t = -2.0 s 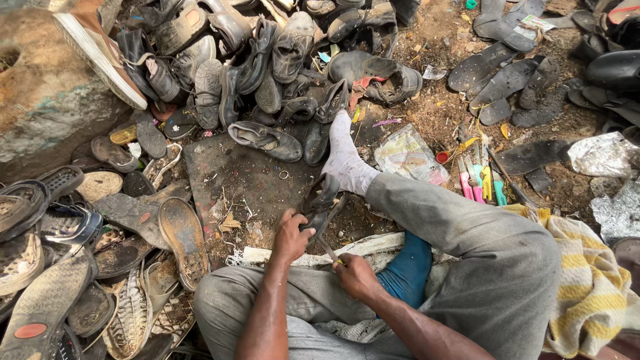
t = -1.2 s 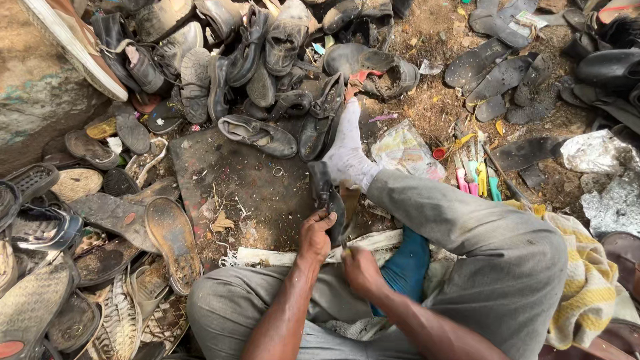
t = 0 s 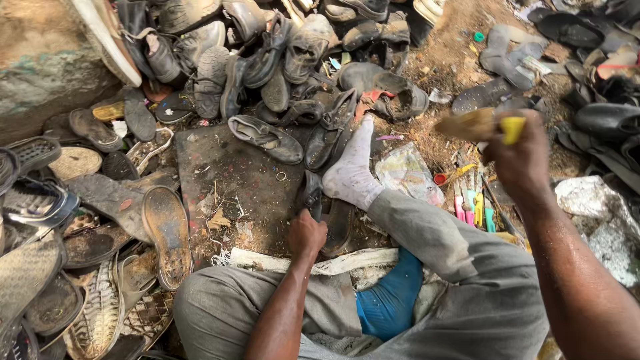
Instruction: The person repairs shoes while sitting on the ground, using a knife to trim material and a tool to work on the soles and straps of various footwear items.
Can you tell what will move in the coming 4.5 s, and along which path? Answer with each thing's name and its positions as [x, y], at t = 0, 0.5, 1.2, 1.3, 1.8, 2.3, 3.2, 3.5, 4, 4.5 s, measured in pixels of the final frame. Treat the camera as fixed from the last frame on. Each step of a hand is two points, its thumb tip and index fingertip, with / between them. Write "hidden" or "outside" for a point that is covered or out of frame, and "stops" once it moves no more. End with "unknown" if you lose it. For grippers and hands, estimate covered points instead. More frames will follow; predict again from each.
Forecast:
yellow-handled knife: [511, 128] hidden hidden hidden hidden hidden [374, 220] [372, 216] [345, 234] [349, 224]
black shoe with dark worn sole: [338, 226] [338, 226] [338, 226] [338, 226] [338, 226] [338, 226] [339, 220] [301, 233] hidden hidden
black leather shoe upper: [312, 196] [316, 196] [298, 204] [302, 214] [297, 222] [281, 238] hidden hidden hidden hidden
tan insole: [472, 124] [580, 152] stops
black strapped shoe: [329, 132] [329, 132] [329, 132] [329, 132] [329, 132] [329, 132] [329, 132] [329, 132] [329, 132] [319, 151]
left hand: [319, 224]/[311, 220] [327, 216]/[318, 225] [305, 221]/[300, 231] [299, 219]/[295, 234] [290, 229]/[283, 227] [272, 259]/[265, 252] [328, 227]/[311, 234] [266, 245]/[270, 245] [319, 149]/[325, 142] [298, 159]/[296, 158]
right hand: [496, 139]/[497, 130] [463, 166]/[464, 154] [324, 244]/[326, 247] [328, 245]/[332, 248] [327, 252]/[330, 254] [308, 265]/[309, 264] [374, 228]/[371, 218] [371, 225]/[367, 216] [347, 242]/[346, 234] [349, 232]/[347, 229]

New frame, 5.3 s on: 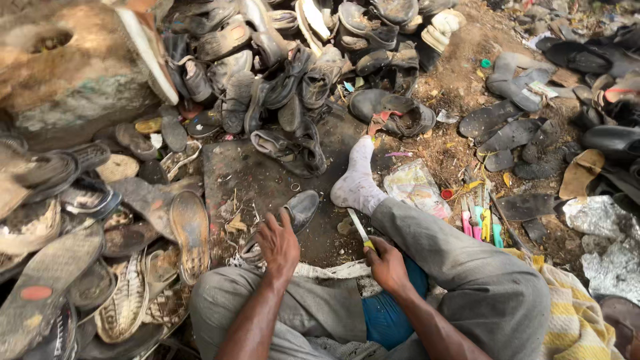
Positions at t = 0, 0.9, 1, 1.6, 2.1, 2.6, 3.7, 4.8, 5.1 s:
yellow-handled knife: [365, 239] [354, 240] [344, 229] [337, 235] [320, 238] [305, 273] [362, 268] [345, 272] [352, 271]
black strapped shoe: [290, 220] [318, 215] [319, 214] [317, 214] [322, 212] [326, 212] [352, 214] [365, 213] [364, 211]
left hand: [289, 234]/[282, 210] [322, 226]/[313, 229] [323, 225]/[316, 228] [323, 226]/[310, 232] [320, 223]/[311, 226] [319, 210]/[316, 219] [354, 216]/[350, 223] [353, 209]/[357, 212] [339, 204]/[349, 201]
right hand: [366, 250]/[365, 241] [358, 251]/[358, 238] [349, 240]/[349, 229] [336, 241]/[334, 234] [314, 243]/[315, 248] [305, 278]/[304, 275] [364, 280]/[368, 275] [346, 261]/[346, 265] [355, 250]/[349, 258]

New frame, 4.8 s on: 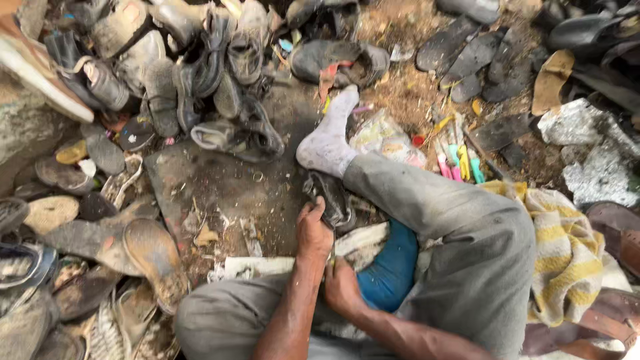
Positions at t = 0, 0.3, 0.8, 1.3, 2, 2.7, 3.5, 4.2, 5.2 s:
yellow-handled knife: [331, 262] [337, 260] [337, 257] [338, 254] [328, 256] [317, 258] [319, 263] [321, 268] [346, 267]
black strapped shoe: [332, 202] [331, 200] [325, 202] [336, 205] [277, 239] [282, 238] [290, 214] [305, 223] [323, 226]
left hand: [320, 199]/[325, 201] [304, 197]/[313, 190] [300, 203]/[307, 195] [326, 217]/[325, 219] [307, 207]/[301, 208] [290, 201]/[290, 203] [307, 231]/[298, 233] [307, 224]/[304, 222] [317, 230]/[319, 228]
right hand: [329, 251]/[330, 254] [334, 238]/[331, 248] [324, 229]/[319, 232] [332, 233]/[326, 238] [319, 217]/[327, 224] [315, 260]/[323, 271] [310, 221]/[319, 222] [320, 272]/[328, 279] [342, 277]/[345, 280]

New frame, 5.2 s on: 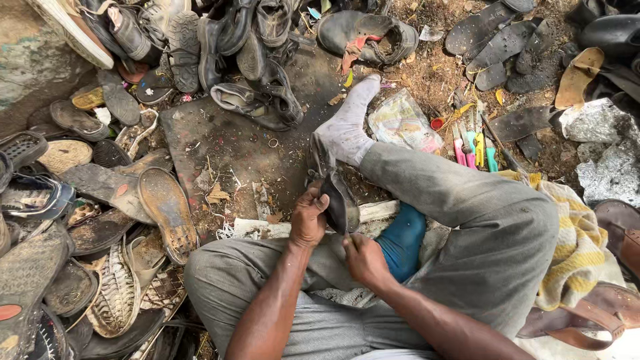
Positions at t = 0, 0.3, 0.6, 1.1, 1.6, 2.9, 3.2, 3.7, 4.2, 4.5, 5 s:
yellow-handled knife: [348, 238] [339, 266] [345, 201] [320, 215] [351, 245] [347, 228] [350, 209] [355, 196] [359, 200] [347, 213] [347, 202]
black strapped shoe: [335, 192] [326, 193] [322, 196] [322, 196] [322, 196] [322, 196] [322, 196] [317, 206] [64, 188] hidden hidden
black leather shoe upper with strap: hidden hidden [280, 185] [276, 197] [274, 236] [313, 186] [252, 176] hidden hidden hidden hidden
dusty grey flat shoe: [247, 104] [247, 104] [247, 104] [247, 104] [247, 104] [247, 104] [247, 104] [247, 104] [247, 104] [247, 104] [276, 166]
left hand: [327, 196]/[328, 195] [312, 189]/[312, 190] [302, 203]/[285, 208] [295, 209]/[283, 215] [293, 246]/[287, 250] [335, 254]/[317, 197] [270, 178]/[255, 166] [321, 186]/[296, 183] [91, 214]/[92, 210] [231, 111]/[221, 91] [271, 191]/[272, 190]
right hand: [344, 246]/[345, 250] [340, 272]/[339, 278] [344, 209]/[334, 196] [328, 221]/[327, 223] [359, 243]/[340, 235] [351, 235]/[342, 225] [356, 218]/[352, 207] [357, 202]/[355, 192] [363, 210]/[361, 202] [352, 219]/[351, 210] [352, 209]/[350, 199]

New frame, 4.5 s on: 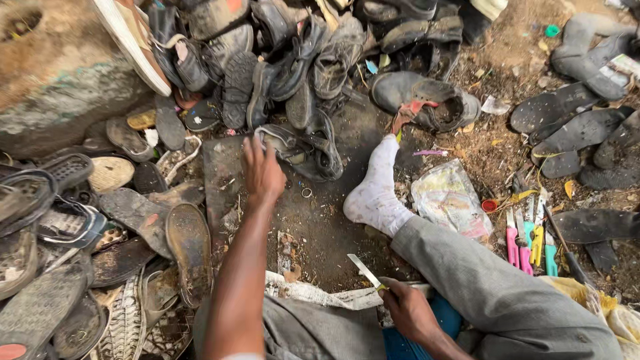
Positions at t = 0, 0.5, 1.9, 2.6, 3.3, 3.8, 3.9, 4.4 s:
yellow-handled knife: [377, 283] [378, 272] [353, 240] [345, 250] [333, 281] [333, 292] [335, 291] [353, 286]
dusty grey flat shoe: [290, 151] [309, 226] [317, 239] [330, 232] [327, 235] [327, 238] [332, 237] [352, 258]
left hand: [271, 161]/[265, 141] [300, 244]/[300, 244] [337, 240]/[330, 242] [330, 237]/[322, 240] [324, 235]/[316, 240] [318, 236]/[315, 240] [323, 251]/[317, 248] [352, 274]/[349, 275]
right hand: [382, 292]/[381, 280] [383, 283]/[382, 269] [356, 251]/[358, 257] [348, 254]/[349, 247] [337, 281]/[338, 274] [335, 303]/[335, 298] [339, 298]/[338, 288] [353, 288]/[349, 285]

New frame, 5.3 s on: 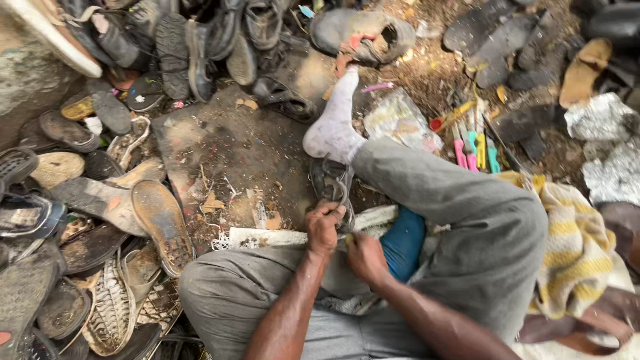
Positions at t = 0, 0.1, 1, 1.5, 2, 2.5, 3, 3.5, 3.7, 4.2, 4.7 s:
yellow-handled knife: [349, 238] [346, 235] [339, 202] [346, 210] [375, 225] [372, 229] [540, 126] [318, 205] [334, 199] outside [439, 175]
dusty grey flat shoe: [332, 190] [327, 187] [322, 198] [329, 196] [324, 194] [323, 188] [319, 198] [321, 194] [322, 192] [322, 193] [296, 181]
beige insole: hidden hidden [328, 205] [323, 210] [330, 240] [333, 245] [608, 57] [587, 17] stops
dark grey strip of shoe upper: hidden hidden [309, 205] [315, 209] [303, 207] [291, 201] [289, 208] [291, 205] [293, 201] outside hidden
left hand: [340, 208]/[343, 208] [335, 203]/[338, 202] [293, 224]/[300, 216] [298, 219]/[301, 212] [289, 219]/[291, 213] [278, 215]/[285, 209] [274, 218]/[283, 209] [277, 217]/[283, 210] [279, 216]/[284, 208] [314, 230]/[327, 223] [325, 202]/[329, 200]
right hand: [348, 245]/[349, 247] [347, 249]/[348, 245] [335, 217]/[345, 210] [338, 223]/[347, 222] [357, 240]/[364, 232] [366, 241]/[363, 238] [430, 127]/[432, 125] [323, 213]/[323, 208] [340, 207]/[342, 201] outside [436, 191]/[432, 188]

